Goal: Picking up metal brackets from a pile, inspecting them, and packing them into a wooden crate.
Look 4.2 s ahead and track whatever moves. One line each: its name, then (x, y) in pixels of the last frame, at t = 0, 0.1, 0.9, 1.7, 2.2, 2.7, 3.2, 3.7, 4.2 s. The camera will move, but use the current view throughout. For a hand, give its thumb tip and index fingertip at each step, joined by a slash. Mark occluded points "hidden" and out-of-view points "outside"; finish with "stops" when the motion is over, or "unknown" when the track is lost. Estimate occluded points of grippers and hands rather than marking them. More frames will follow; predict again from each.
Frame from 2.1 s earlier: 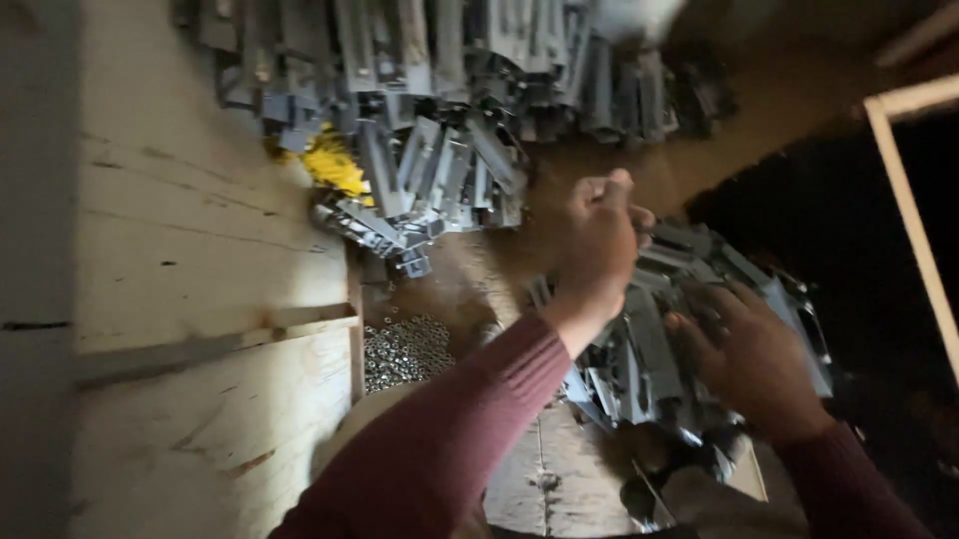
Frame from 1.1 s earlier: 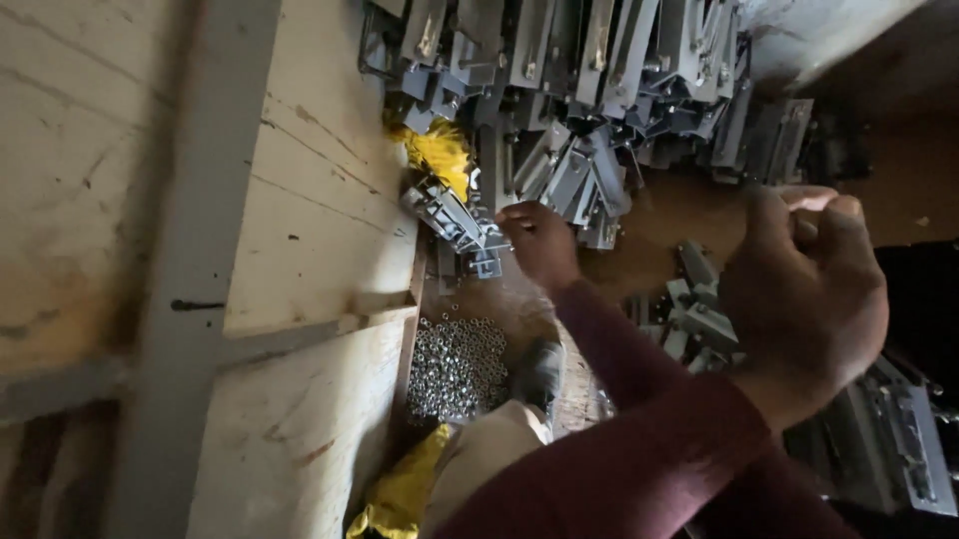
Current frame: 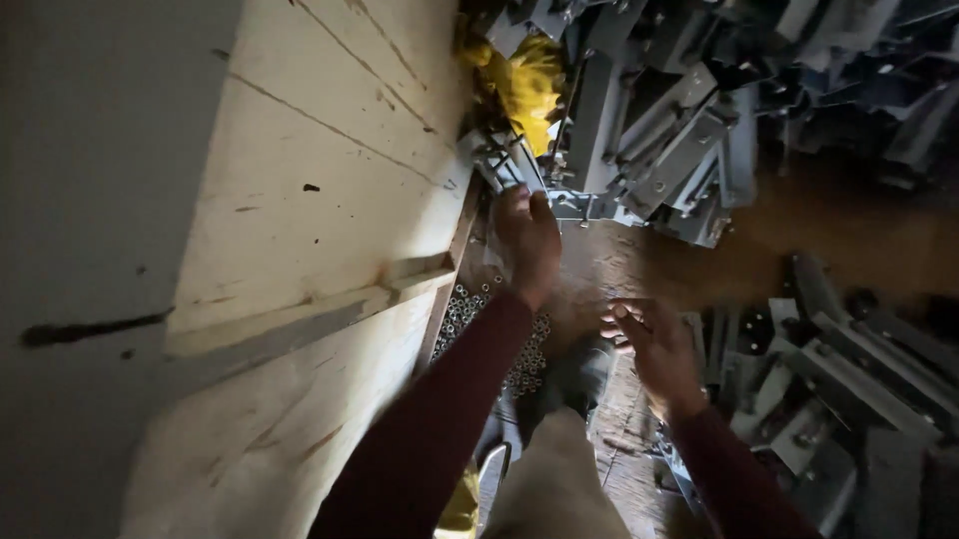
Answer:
grey metal bracket with bolts: (512, 168) (510, 168) (608, 305) outside outside outside outside outside outside
left hand: (536, 197)/(533, 199) (533, 183)/(524, 184) (565, 251)/(585, 239) outside outside outside outside outside outside
right hand: (613, 307)/(608, 304) (590, 296)/(583, 282) (648, 338)/(640, 310) outside outside outside outside outside outside

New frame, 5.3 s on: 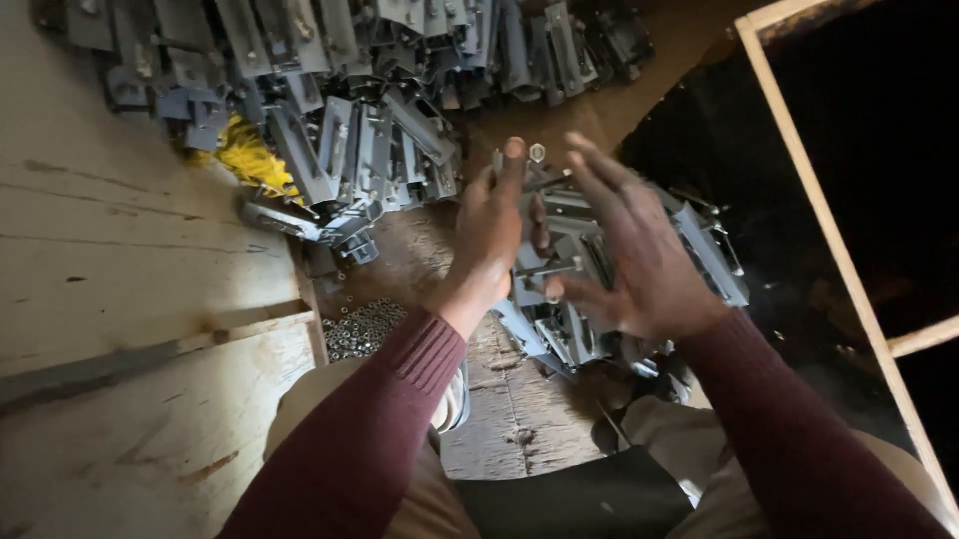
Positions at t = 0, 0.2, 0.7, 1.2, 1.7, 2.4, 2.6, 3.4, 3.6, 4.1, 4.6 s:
grey metal bracket with bolts: (524, 237) (529, 236) (553, 244) (551, 252) (555, 239) (551, 241) (545, 235) (543, 232) (545, 234) (548, 234) (527, 223)
left hand: (510, 149)/(536, 177) (522, 151)/(536, 172) (552, 154)/(581, 189) (563, 162)/(586, 172) (561, 152)/(581, 202) (558, 153)/(572, 199) (547, 147)/(568, 192) (539, 139)/(571, 184) (543, 142)/(572, 188) (551, 146)/(579, 189) (497, 130)/(540, 176)
right hand: (550, 291)/(571, 150) (568, 246)/(584, 151) (617, 177)/(569, 241) (609, 203)/(567, 242) (606, 183)/(571, 230) (634, 151)/(577, 174) (575, 224)/(592, 177) (577, 210)/(594, 188) (582, 195)/(595, 218) (594, 189)/(579, 231) (580, 237)/(590, 260)

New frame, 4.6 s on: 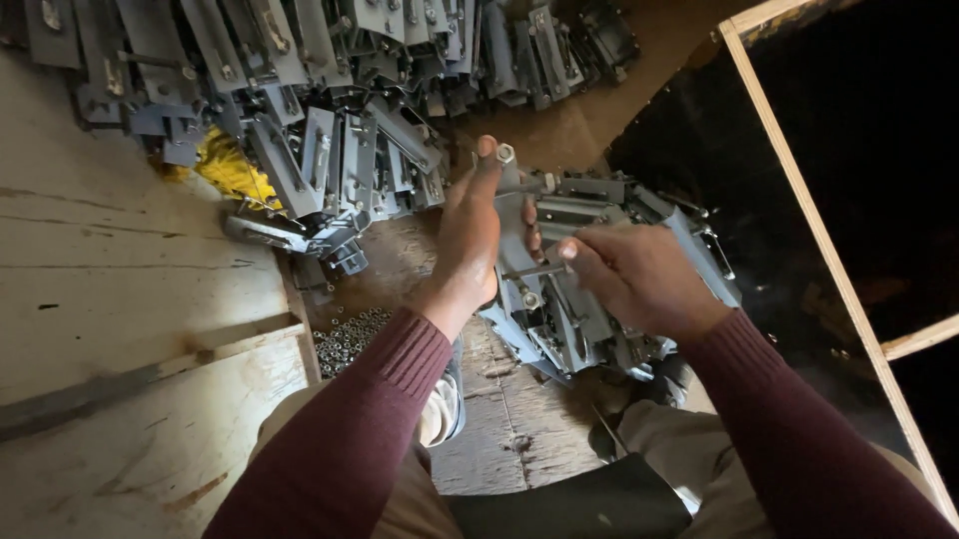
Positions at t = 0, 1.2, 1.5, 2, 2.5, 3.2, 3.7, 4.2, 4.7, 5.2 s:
grey metal bracket with bolts: (512, 237) (513, 229) (525, 204) (555, 205) (568, 206) (562, 206) (553, 208) (555, 209) (544, 209) (488, 218)
left hand: (478, 143)/(525, 188) (494, 144)/(518, 181) (566, 185)/(537, 184) (605, 201)/(554, 162) (614, 224)/(570, 149) (596, 210)/(554, 146) (569, 218)/(545, 160) (570, 224)/(551, 161) (553, 216)/(539, 160) (506, 188)/(473, 167)
right hand: (568, 250)/(578, 272) (570, 236)/(582, 256) (570, 203)/(593, 164) (592, 181)/(587, 212) (608, 187)/(603, 197) (580, 210)/(583, 212) (586, 192)/(591, 183) (592, 189)/(596, 224) (620, 188)/(596, 232) (541, 268)/(560, 279)

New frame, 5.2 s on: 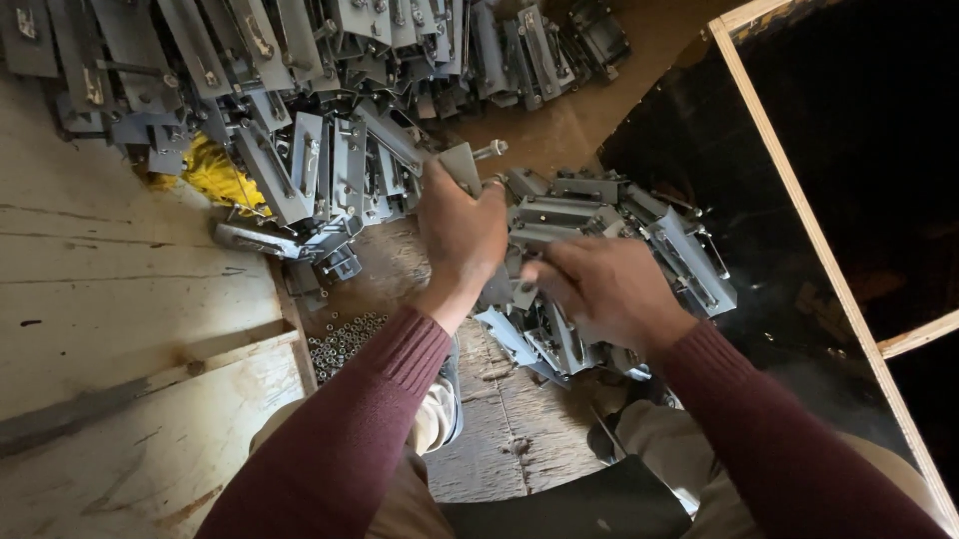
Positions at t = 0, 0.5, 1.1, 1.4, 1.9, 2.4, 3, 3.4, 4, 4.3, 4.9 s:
grey metal bracket with bolts: (479, 222) (482, 221) (487, 221) (489, 224) (551, 210) (678, 231) (693, 256) (705, 274) (716, 277) (720, 283) (727, 294)
left hand: (497, 191)/(463, 170) (495, 185)/(466, 168) (500, 185)/(478, 167) (499, 176)/(481, 164) (566, 203)/(569, 219) (733, 321)/(797, 312) (721, 322)/(740, 289) (735, 352)/(738, 327) (753, 336)/(730, 344) (719, 296)/(707, 337) (603, 286)/(642, 222)
right hand: (534, 271)/(554, 282) (529, 284)/(539, 271) (537, 272)/(548, 266) (540, 274)/(563, 276) (749, 143)/(671, 181) (941, 92)/(801, 127) (921, 88)/(799, 123) (875, 91)/(774, 130) (783, 108)/(733, 171) (692, 163)/(689, 134) (609, 278)/(598, 216)

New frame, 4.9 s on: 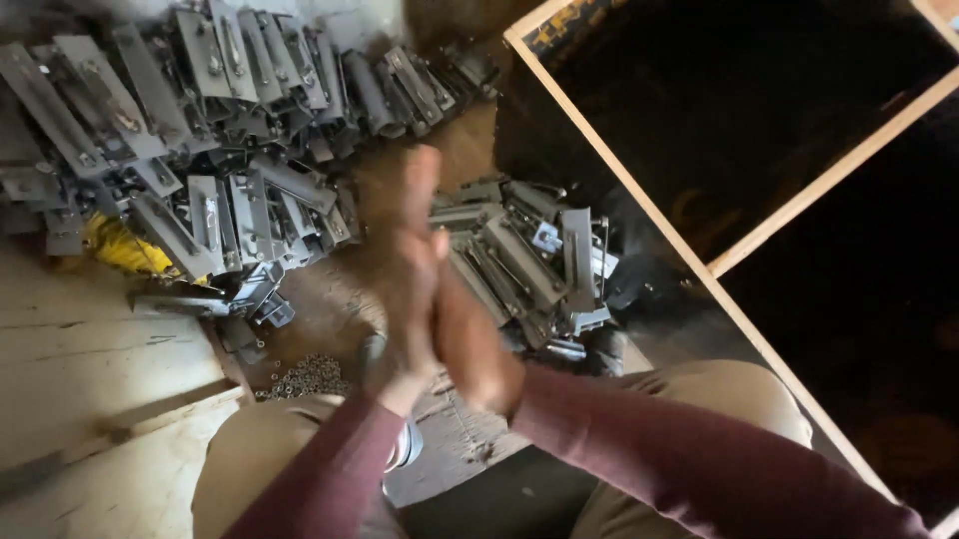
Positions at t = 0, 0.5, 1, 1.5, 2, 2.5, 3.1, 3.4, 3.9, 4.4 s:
grey metal bracket with bolts: (578, 262) (578, 262) (578, 262) (578, 262) (574, 233) (553, 220) (503, 191) (461, 182) (425, 155) (482, 182)
grey metal bracket with bolts: (569, 249) (569, 249) (569, 249) (569, 249) (569, 249) (569, 249) (569, 249) (539, 203) (551, 197) (574, 153)
left hand: (407, 255)/(416, 194) (401, 173)/(412, 178) (479, 157)/(479, 160) (531, 218)/(530, 207) (587, 293)/(595, 289) (569, 226)/(636, 220) (467, 169)/(512, 147) (465, 153)/(490, 145) (430, 152)/(448, 125) (480, 168)/(498, 150)
right hand: (419, 249)/(394, 199) (435, 204)/(439, 239) (522, 219)/(509, 228) (436, 261)/(435, 248) (463, 226)/(449, 243) (548, 162)/(530, 169) (588, 185)/(591, 183) (572, 252)/(571, 222) (562, 220)/(570, 197) (580, 126)/(561, 130)

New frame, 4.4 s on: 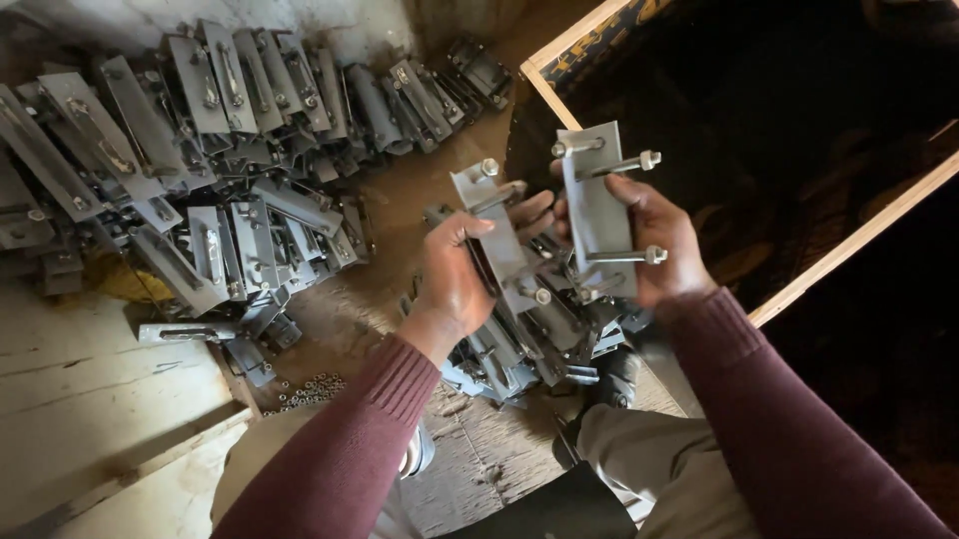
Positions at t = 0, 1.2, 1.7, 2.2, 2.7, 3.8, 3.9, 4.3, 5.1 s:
grey metal bracket with bolts: (498, 240) (673, 104) hidden hidden hidden hidden hidden hidden hidden
grey metal bracket with bolts: (598, 210) (721, 103) hidden hidden hidden hidden hidden hidden hidden
grey metal bracket with bolts: hidden hidden hidden hidden hidden (533, 275) (540, 269) (557, 234) (560, 211)
grey metal bracket with bolts: hidden hidden hidden hidden hidden (485, 298) (485, 290) (490, 281) (488, 249)
left hand: (495, 222)/(514, 197) (511, 208)/(523, 195) (544, 230)/(570, 253) (540, 270)/(553, 283) (499, 218)/(515, 225) (534, 311)/(514, 318) (527, 304)/(516, 315) (513, 301)/(502, 318) (488, 232)/(501, 218)
right hand: (605, 181)/(583, 180) (672, 107)/(693, 83) (570, 189)/(564, 176) (538, 188)/(547, 170) (564, 150)/(565, 137) (538, 295)/(553, 277) (551, 280)/(563, 268) (559, 259)/(567, 237) (560, 239)/(568, 212)

